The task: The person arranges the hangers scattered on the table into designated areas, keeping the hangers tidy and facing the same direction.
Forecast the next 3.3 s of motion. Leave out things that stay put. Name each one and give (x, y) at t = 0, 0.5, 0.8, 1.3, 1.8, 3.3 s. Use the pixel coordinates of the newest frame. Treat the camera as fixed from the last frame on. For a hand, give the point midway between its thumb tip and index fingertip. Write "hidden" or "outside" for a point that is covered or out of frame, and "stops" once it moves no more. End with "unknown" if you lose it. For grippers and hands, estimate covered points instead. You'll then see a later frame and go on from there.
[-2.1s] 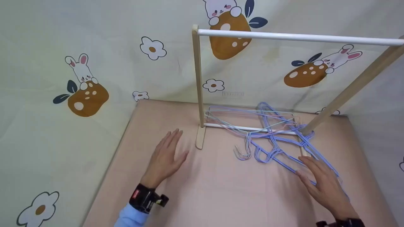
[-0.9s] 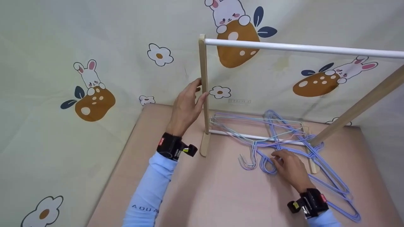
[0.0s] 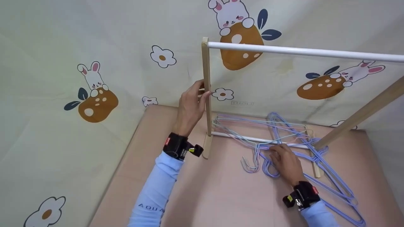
thin blue wire hanger: (259, 131) (259, 131) (260, 132) (261, 133) (265, 141) (312, 135)
right hand: (267, 154) (265, 152) (265, 152) (267, 152) (272, 146) (329, 134)

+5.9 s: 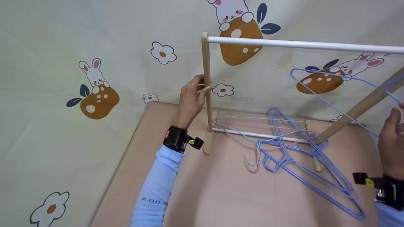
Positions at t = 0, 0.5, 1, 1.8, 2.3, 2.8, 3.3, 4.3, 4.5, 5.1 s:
right hand: (399, 109) (341, 120) (306, 130) (281, 142) (273, 148) (273, 148) (270, 149) (268, 152) (268, 151) (270, 149)

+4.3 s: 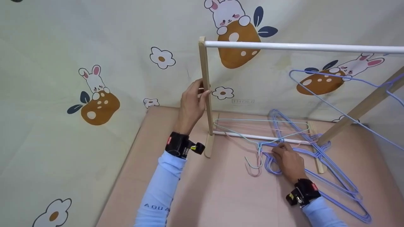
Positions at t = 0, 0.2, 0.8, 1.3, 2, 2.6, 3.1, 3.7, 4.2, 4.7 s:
pink wire hanger: (261, 134) (261, 134) (262, 134) (264, 134) (270, 135) (280, 135) (285, 134) (294, 133) (306, 131) (316, 126)
right hand: (269, 154) (270, 153) (272, 152) (274, 147) (277, 139) (287, 136) (296, 135) (311, 135) (323, 131) (336, 127)

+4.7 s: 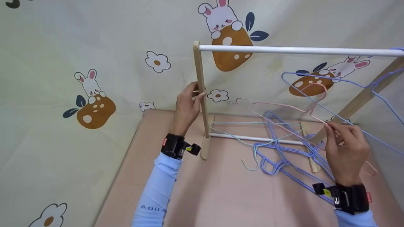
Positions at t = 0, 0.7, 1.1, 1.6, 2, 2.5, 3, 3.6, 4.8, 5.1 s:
pink wire hanger: (307, 125) (323, 120) (336, 114) (348, 108) (354, 104) (362, 97) (351, 103) stops
right hand: (326, 127) (349, 122) (364, 117) (377, 114) (383, 111) (388, 105) (378, 104) (380, 108) (279, 140) (272, 144)

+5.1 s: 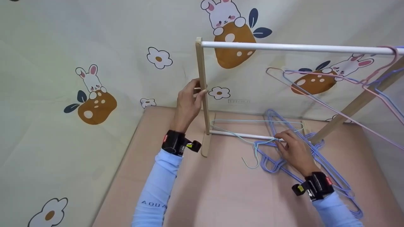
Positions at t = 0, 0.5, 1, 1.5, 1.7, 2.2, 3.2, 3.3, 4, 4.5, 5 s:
mint green wire hanger: (258, 129) (258, 129) (258, 129) (257, 129) (257, 129) (259, 131) (266, 131) (265, 131) (269, 131) (275, 126) (286, 121)
right hand: (273, 142) (270, 145) (267, 146) (264, 145) (264, 146) (264, 149) (268, 140) (268, 140) (274, 131) (282, 125) (295, 119)

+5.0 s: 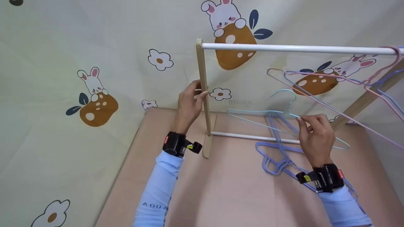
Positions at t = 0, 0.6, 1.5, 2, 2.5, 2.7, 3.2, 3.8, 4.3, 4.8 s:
mint green wire hanger: (287, 122) (302, 117) (327, 109) (339, 111) (347, 108) (348, 109) (350, 105) (349, 103) (344, 104) (348, 103)
right hand: (297, 120) (314, 115) (348, 110) (363, 107) (373, 107) (374, 106) (374, 102) (372, 99) (366, 99) (370, 98)

